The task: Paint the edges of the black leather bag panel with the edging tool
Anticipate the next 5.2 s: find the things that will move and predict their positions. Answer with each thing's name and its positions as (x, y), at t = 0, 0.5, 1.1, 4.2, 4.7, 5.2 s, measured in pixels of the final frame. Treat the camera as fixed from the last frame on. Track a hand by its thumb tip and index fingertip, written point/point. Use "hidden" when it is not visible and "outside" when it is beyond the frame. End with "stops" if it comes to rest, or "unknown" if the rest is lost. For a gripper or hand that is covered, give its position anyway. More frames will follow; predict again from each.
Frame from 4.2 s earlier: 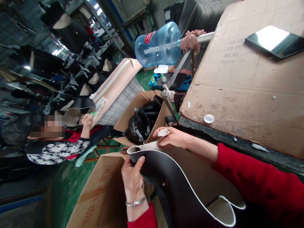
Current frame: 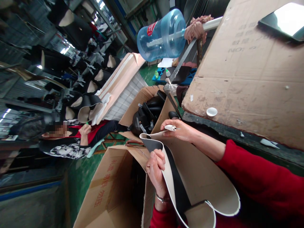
black leather bag panel with beige lining: (188, 179) (188, 177) (183, 183) hidden outside (223, 218)
left hand: (152, 154)/(162, 172) (150, 155)/(159, 169) (145, 167)/(149, 154) unknown

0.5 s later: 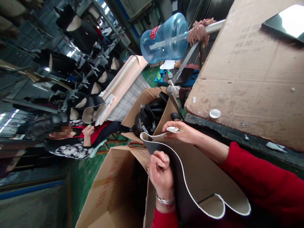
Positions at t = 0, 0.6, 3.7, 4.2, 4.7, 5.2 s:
black leather bag panel with beige lining: (191, 179) (185, 185) hidden outside (227, 221) outside
white edging tool with metal tips: (173, 130) (176, 129) hidden hidden hidden outside
left hand: (153, 156)/(162, 170) (148, 168)/(152, 155) unknown

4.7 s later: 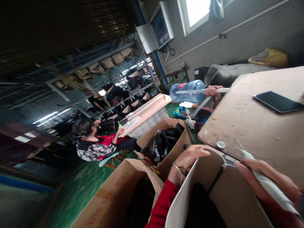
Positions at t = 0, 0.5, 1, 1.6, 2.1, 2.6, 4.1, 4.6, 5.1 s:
black leather bag panel with beige lining: (216, 193) (245, 226) outside (211, 185) (243, 216) (231, 200) (231, 186) stops
white edging tool with metal tips: hidden (263, 163) (231, 171) (235, 169) (249, 163) (238, 163) (250, 136) (244, 142) (244, 143)
left hand: (209, 151)/(216, 153) (208, 154)/(210, 156) (201, 154)/(204, 156) (199, 157)/(206, 165) (219, 161)/(224, 151) (229, 164)/(226, 161) (221, 150)/(220, 152) stops

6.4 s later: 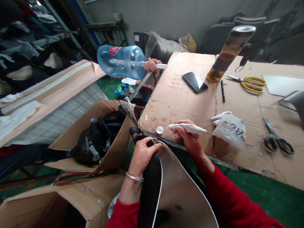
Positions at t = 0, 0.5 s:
right hand: (177, 127)/(176, 125) (174, 131)/(173, 133)

